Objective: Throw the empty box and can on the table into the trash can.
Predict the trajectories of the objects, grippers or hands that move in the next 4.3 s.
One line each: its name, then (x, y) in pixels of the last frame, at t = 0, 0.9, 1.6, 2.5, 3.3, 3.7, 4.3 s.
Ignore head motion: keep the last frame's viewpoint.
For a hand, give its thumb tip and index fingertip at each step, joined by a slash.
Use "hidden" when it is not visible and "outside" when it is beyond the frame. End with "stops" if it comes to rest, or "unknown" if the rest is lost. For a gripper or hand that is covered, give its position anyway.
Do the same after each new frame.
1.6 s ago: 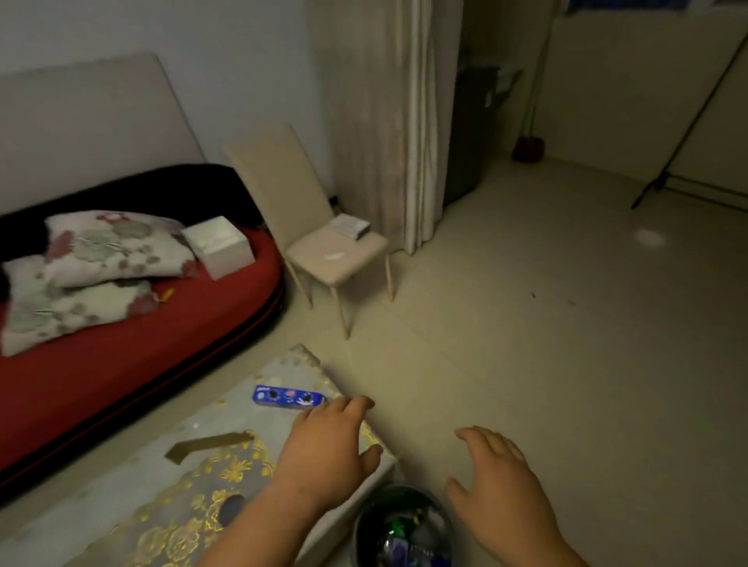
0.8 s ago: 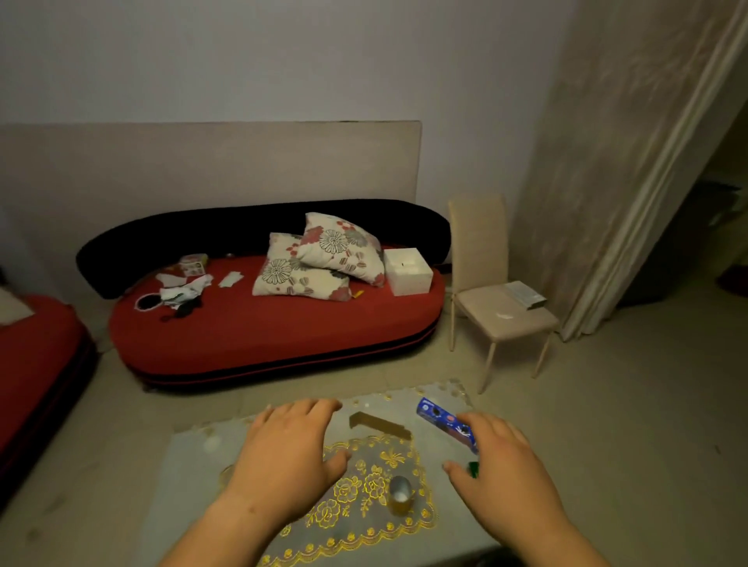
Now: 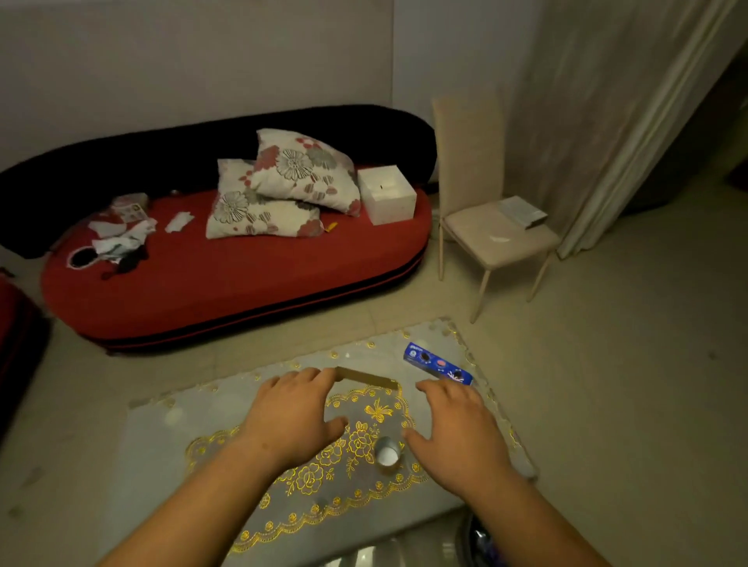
flat brown and white cardboard piece: (365, 378) (377, 390) (460, 350) outside (591, 552) (548, 552) hidden
small yellow can: (388, 456) (381, 448) (522, 426) outside outside (557, 542) (557, 542)
left hand: (350, 413)/(341, 369) (362, 394)/(372, 382) (432, 358)/(452, 347) (720, 559)/(745, 535) (538, 548)/(546, 532) (534, 547)/(542, 526) (530, 450)/(527, 413)
right hand: (402, 425)/(417, 380) (368, 451)/(381, 429) (517, 438)/(529, 410) outside outside/(576, 561) outside/(585, 566) (582, 490)/(591, 460)

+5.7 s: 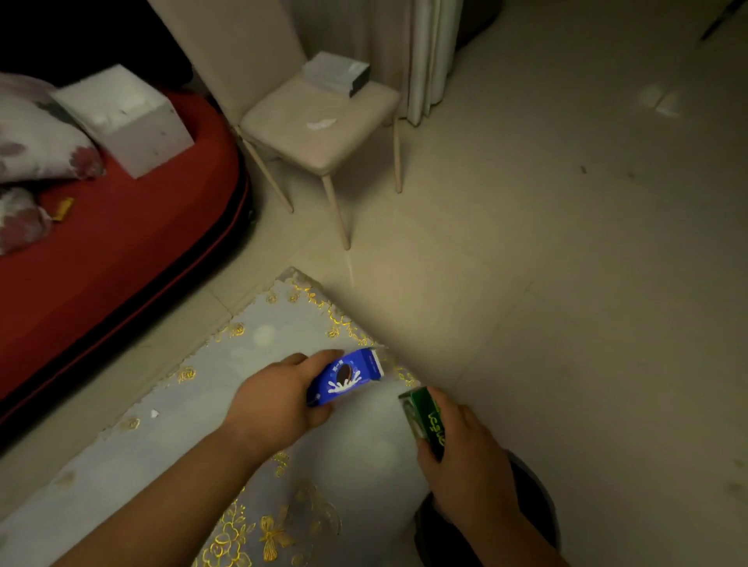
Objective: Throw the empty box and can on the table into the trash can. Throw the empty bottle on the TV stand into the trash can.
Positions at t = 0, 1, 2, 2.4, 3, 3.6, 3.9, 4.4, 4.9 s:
blue Oreo box: (337, 379) (499, 460) (467, 471) stops
small green box: (424, 421) (604, 524) hidden hidden hidden hidden hidden hidden hidden
left hand: (330, 411)/(337, 350) (564, 519)/(554, 463) outside/(683, 480) unknown
right hand: (418, 447)/(430, 389) (596, 541)/(618, 494) outside unknown

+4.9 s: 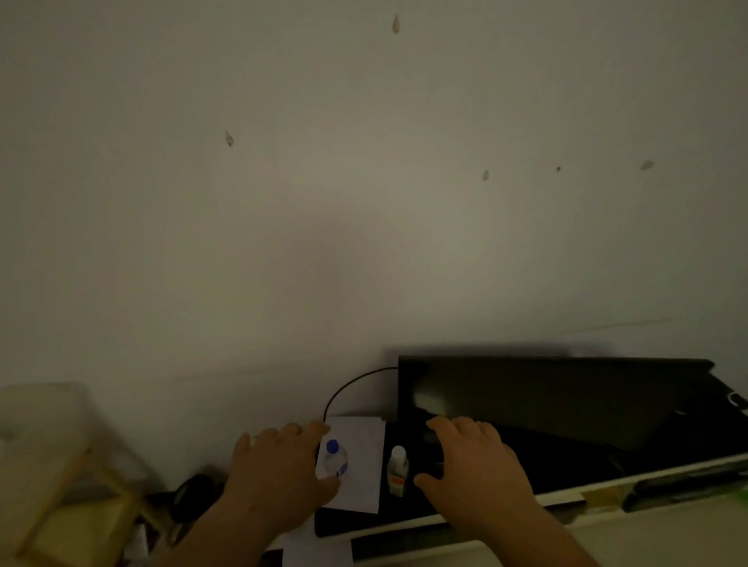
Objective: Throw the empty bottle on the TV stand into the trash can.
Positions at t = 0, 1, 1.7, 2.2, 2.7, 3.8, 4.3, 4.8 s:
clear bottle with blue cap: (335, 458) (345, 457) (333, 404) (271, 360) outside hidden hidden hidden
bottle with white cap and orange label: (397, 471) (394, 467) (383, 414) (349, 356) outside hidden hidden hidden
left hand: (343, 468)/(329, 416) (353, 459)/(350, 430) (335, 403)/(336, 382) (283, 356)/(274, 328) outside unknown
right hand: (411, 469)/(425, 417) (383, 461)/(393, 440) (372, 393)/(382, 377) (337, 333)/(339, 315) outside unknown

